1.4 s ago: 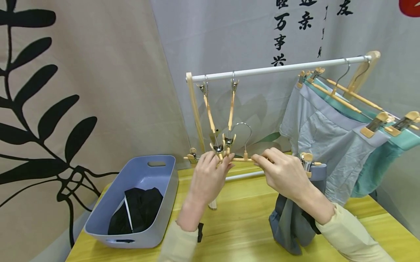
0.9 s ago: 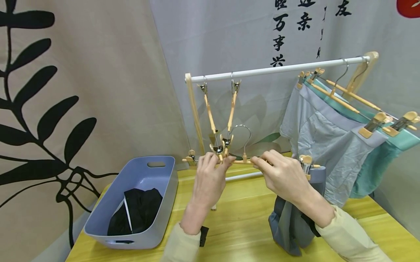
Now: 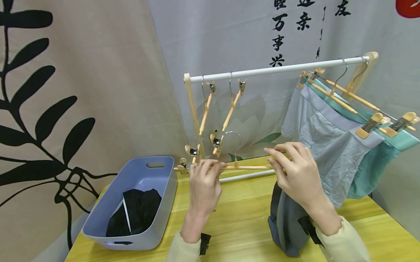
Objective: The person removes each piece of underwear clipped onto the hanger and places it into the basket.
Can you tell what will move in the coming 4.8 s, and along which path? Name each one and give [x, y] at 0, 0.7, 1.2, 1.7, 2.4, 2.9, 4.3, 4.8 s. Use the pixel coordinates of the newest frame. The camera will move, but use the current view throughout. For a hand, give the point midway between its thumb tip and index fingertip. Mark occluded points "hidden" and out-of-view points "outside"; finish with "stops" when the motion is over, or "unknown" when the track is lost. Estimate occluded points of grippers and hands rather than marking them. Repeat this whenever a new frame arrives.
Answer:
dark gray underwear: [287, 220] [288, 212] [287, 210] [286, 209] [285, 208] [284, 207] [281, 205] [281, 205]
right hand: [263, 155] [278, 154] [277, 154] [276, 153] stops

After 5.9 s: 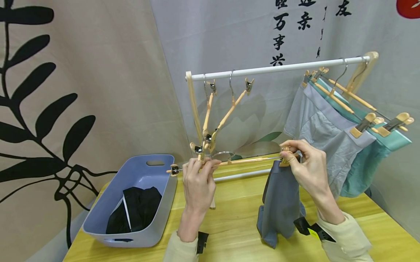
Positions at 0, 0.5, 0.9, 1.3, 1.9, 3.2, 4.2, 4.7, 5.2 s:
dark gray underwear: [280, 204] [276, 220] [276, 220] [276, 220] [276, 220] [276, 220] [284, 222] stops
wooden clip hanger: [230, 162] [229, 162] [228, 162] [229, 162] [236, 165] [248, 163] stops
left hand: [213, 163] [213, 163] [212, 163] [210, 165] [220, 165] [244, 181] [283, 219] [279, 221] [273, 217]
right hand: [276, 149] [276, 149] [274, 151] [268, 147] [242, 167] [255, 162] [256, 164] stops

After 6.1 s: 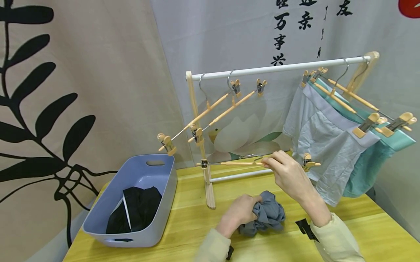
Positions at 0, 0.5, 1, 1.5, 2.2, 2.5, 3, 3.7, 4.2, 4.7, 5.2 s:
dark gray underwear: [266, 214] [244, 201] [209, 187] [165, 177] [139, 191] [141, 198] [143, 200] [137, 203] stops
wooden clip hanger: [254, 163] [255, 162] [254, 161] [256, 161] [256, 161] [256, 161] [256, 161] [257, 160] [257, 160] [258, 160] [262, 157]
left hand: [255, 210] [233, 199] [199, 185] [154, 177] [125, 188] [125, 191] [131, 189] [158, 182] [177, 171] [196, 153] [200, 146]
right hand: [260, 164] [261, 163] [260, 163] [261, 162] [261, 163] [262, 162] [261, 162] [263, 161] [262, 161] [263, 160] [267, 158]

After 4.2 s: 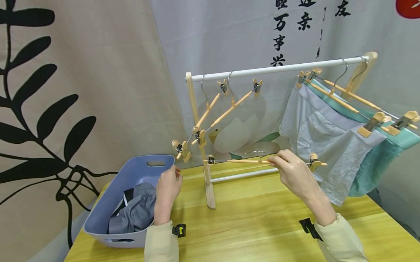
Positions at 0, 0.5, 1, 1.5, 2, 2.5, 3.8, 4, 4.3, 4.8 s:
wooden clip hanger: [260, 162] [261, 161] [265, 158] [280, 147] [299, 120] [310, 95] [298, 100] [295, 100] [291, 101] [286, 102]
left hand: [178, 173] [196, 156] [200, 147] stops
right hand: [265, 162] [266, 162] [270, 160] [287, 150] [308, 122] [324, 101] [309, 105] [307, 106] [303, 107] [296, 108]

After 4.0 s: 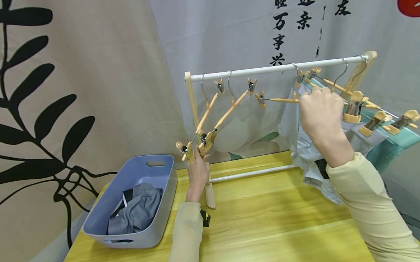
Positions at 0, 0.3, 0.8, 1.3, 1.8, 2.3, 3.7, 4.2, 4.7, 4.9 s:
wooden clip hanger: [295, 100] [290, 101] [285, 102] [270, 104] [250, 107] stops
light gray underwear: [304, 148] [304, 148] [304, 148] [304, 148] [304, 148] [304, 148] [304, 148] [304, 148] [315, 146] [315, 146]
wooden clip hanger: [343, 102] [343, 102] [343, 102] [343, 102] [343, 102] [343, 102] [343, 102] [324, 93] stops
right hand: [306, 105] [302, 107] [295, 108] [280, 107] [257, 109] [244, 121] [290, 125] [322, 95] [332, 96] [331, 98]

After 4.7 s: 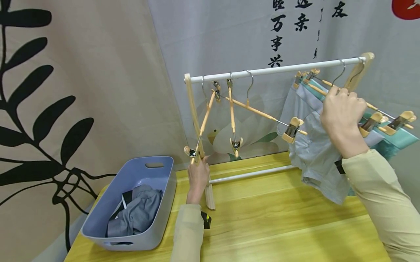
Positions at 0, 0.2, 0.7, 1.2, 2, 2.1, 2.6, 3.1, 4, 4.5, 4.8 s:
light gray underwear: [317, 148] [317, 147] [317, 148] [315, 143] [300, 156] [299, 158] [286, 167] [281, 172] [272, 185] [267, 190] [264, 193]
wooden clip hanger: [329, 96] [329, 96] [327, 96] [326, 91] [310, 108] [307, 111] [291, 124] [285, 132] [273, 146] [266, 155] [263, 159]
left hand: [202, 156] [202, 155] [202, 155] [201, 155] [201, 154] [201, 154] [201, 154] [200, 152] [201, 156] [197, 148] [201, 143]
right hand: [330, 97] [330, 99] [330, 101] [330, 98] [311, 110] [307, 112] [302, 132] [299, 145] [273, 149] [265, 157] [262, 161]

